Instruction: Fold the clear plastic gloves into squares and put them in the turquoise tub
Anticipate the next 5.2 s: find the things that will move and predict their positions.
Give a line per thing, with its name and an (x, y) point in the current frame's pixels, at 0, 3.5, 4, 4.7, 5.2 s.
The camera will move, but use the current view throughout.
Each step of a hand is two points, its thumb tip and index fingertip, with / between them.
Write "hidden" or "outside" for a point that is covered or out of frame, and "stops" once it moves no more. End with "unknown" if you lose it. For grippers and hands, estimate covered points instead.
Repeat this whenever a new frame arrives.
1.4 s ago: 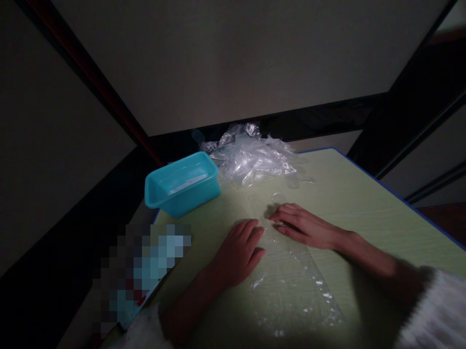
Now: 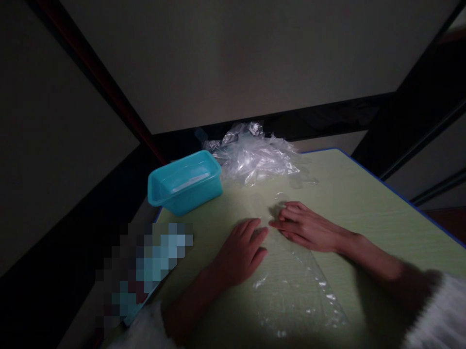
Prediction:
clear plastic glove: (288, 271) (275, 239) (275, 242) (274, 250) (281, 256)
left hand: (265, 251)/(269, 233) (252, 237)/(262, 213) (247, 240)/(251, 231) (268, 292)/(270, 275) (265, 286)/(259, 289)

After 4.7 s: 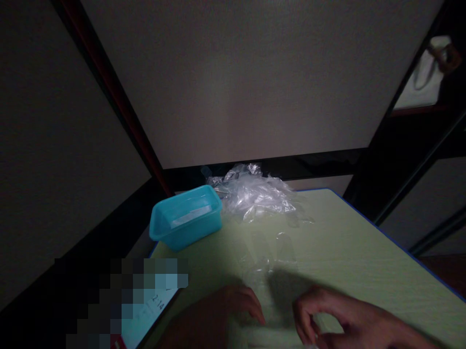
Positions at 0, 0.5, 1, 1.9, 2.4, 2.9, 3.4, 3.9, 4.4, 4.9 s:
clear plastic glove: (272, 301) (279, 309) (278, 307) (276, 278) (271, 275) (270, 276) (269, 278) (270, 274) (272, 277) (270, 278)
left hand: outside/(268, 333) (263, 348)/outside (269, 341)/(256, 343) (251, 278)/(250, 277) (244, 264)/(250, 261) (252, 304)/(244, 287) (251, 299)/(244, 276) (250, 301)/(239, 266) (251, 308)/(246, 267) (248, 284)/(243, 266)
right hand: (329, 348)/outside outside/(322, 344) outside/(296, 313) (295, 294)/(286, 303) (286, 280)/(288, 281) (286, 280)/(279, 273) (285, 281)/(285, 276) (290, 271)/(289, 247) (288, 271)/(288, 251) (290, 274)/(288, 266)

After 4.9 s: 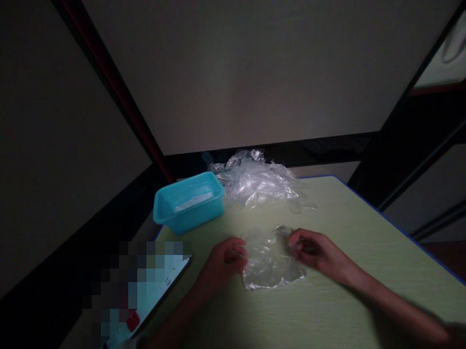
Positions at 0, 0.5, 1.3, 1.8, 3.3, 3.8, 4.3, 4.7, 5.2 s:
clear plastic glove: (271, 259) (270, 259) (269, 255) stops
left hand: (250, 264)/(245, 248) (244, 272)/(249, 246) (248, 272)/(245, 243) (251, 283)/(248, 237) (246, 265)/(251, 242) (253, 267)/(251, 239) (253, 248)/(252, 224) (255, 265)/(253, 239) (260, 273)/(258, 242)
right hand: (291, 255)/(290, 248) (295, 256)/(281, 240) (293, 248)/(286, 239) (290, 246)/(285, 240) (283, 257)/(270, 248) (284, 324)/(259, 271) (291, 338)/(261, 279) (287, 302)/(265, 258) (284, 283)/(270, 249)

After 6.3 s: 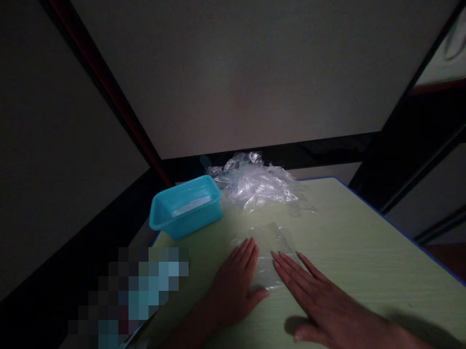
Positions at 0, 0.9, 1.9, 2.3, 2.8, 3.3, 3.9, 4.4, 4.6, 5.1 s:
clear plastic glove: (266, 258) (266, 259) (266, 257) (264, 258) (269, 256) (279, 278) (277, 298) (278, 302) stops
left hand: (263, 294)/(260, 251) (292, 342)/(285, 273) (259, 300)/(264, 269) (259, 298)/(264, 272) (249, 277)/(258, 279) (256, 279)/(250, 283) (253, 265)/(242, 267) (234, 257)/(235, 243) (240, 265)/(245, 250) (241, 263)/(245, 243)
right hand: (296, 346)/(275, 269) (292, 340)/(273, 266) (299, 281)/(293, 283) (299, 276)/(290, 280) (301, 265)/(293, 267) (312, 261)/(310, 270) (288, 258)/(295, 265) (298, 248)/(291, 247) (297, 260)/(285, 259) (296, 274)/(282, 272)

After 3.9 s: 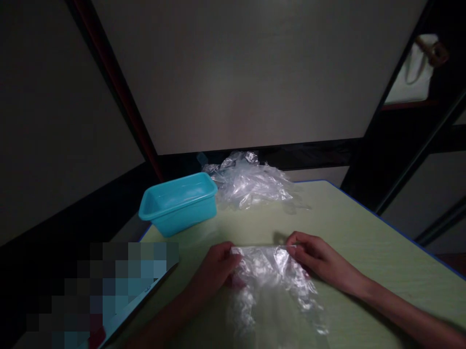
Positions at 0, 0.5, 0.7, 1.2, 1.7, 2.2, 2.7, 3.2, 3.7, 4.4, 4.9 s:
clear plastic glove: (273, 293) (274, 297) (274, 297) (272, 299) (256, 292) (256, 288) (263, 267) stops
left hand: (248, 257)/(236, 261) (227, 250)/(229, 237) (234, 259)/(239, 244) (235, 257)/(240, 238) (239, 257)/(246, 239) (233, 251)/(240, 234) (237, 263)/(246, 253) (239, 267)/(249, 260) (239, 268)/(250, 263) (252, 285)/(265, 284) (251, 284)/(265, 287)
right hand: (284, 247)/(291, 257) (294, 239)/(287, 239) (293, 251)/(280, 252) (293, 264)/(278, 265) (295, 296)/(279, 302) (273, 293)/(250, 246) (290, 282)/(275, 238) (290, 320)/(260, 265) (299, 305)/(285, 291) (302, 299)/(309, 312) (316, 289)/(311, 312)

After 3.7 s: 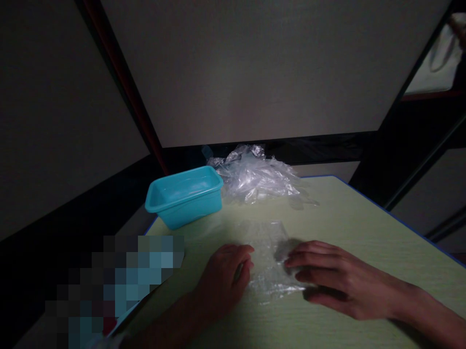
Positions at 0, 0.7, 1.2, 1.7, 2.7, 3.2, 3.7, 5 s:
clear plastic glove: (268, 261) (269, 262) (270, 261) (270, 261) (270, 260) (270, 260) (272, 260) (266, 274)
left hand: (246, 261)/(257, 257) (260, 279)/(273, 278) (259, 278)/(272, 281) (259, 277)/(271, 280) (258, 279)/(268, 281) (259, 277)/(268, 282) (260, 280)/(270, 281) (246, 255)/(249, 251)
right hand: (308, 300)/(293, 286) (311, 295)/(318, 307) (326, 285)/(320, 307) (309, 288)/(316, 300) (308, 287)/(311, 295) (308, 281)/(307, 291) (308, 279)/(292, 273) (306, 280)/(286, 279)

